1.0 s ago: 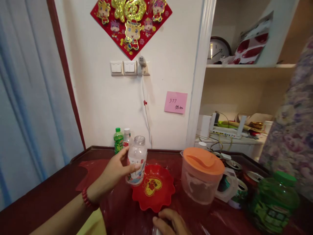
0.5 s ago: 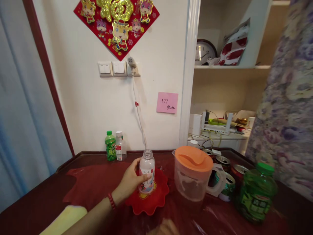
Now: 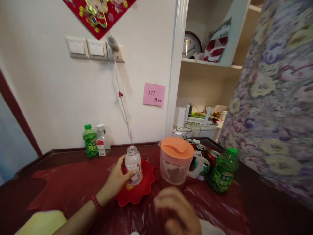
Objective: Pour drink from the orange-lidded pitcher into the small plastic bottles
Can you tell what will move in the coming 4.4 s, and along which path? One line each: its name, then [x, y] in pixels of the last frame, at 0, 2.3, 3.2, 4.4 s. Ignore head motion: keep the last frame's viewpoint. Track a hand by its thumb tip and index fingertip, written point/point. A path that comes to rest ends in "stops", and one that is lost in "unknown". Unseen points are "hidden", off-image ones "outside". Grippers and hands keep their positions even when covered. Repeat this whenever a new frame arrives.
clear pitcher with orange lid: [176, 161] [176, 161] [175, 163] [165, 146]
left hand: [137, 168]/[130, 156] [136, 168]/[132, 155] [133, 173]/[132, 157] [133, 174]/[131, 157]

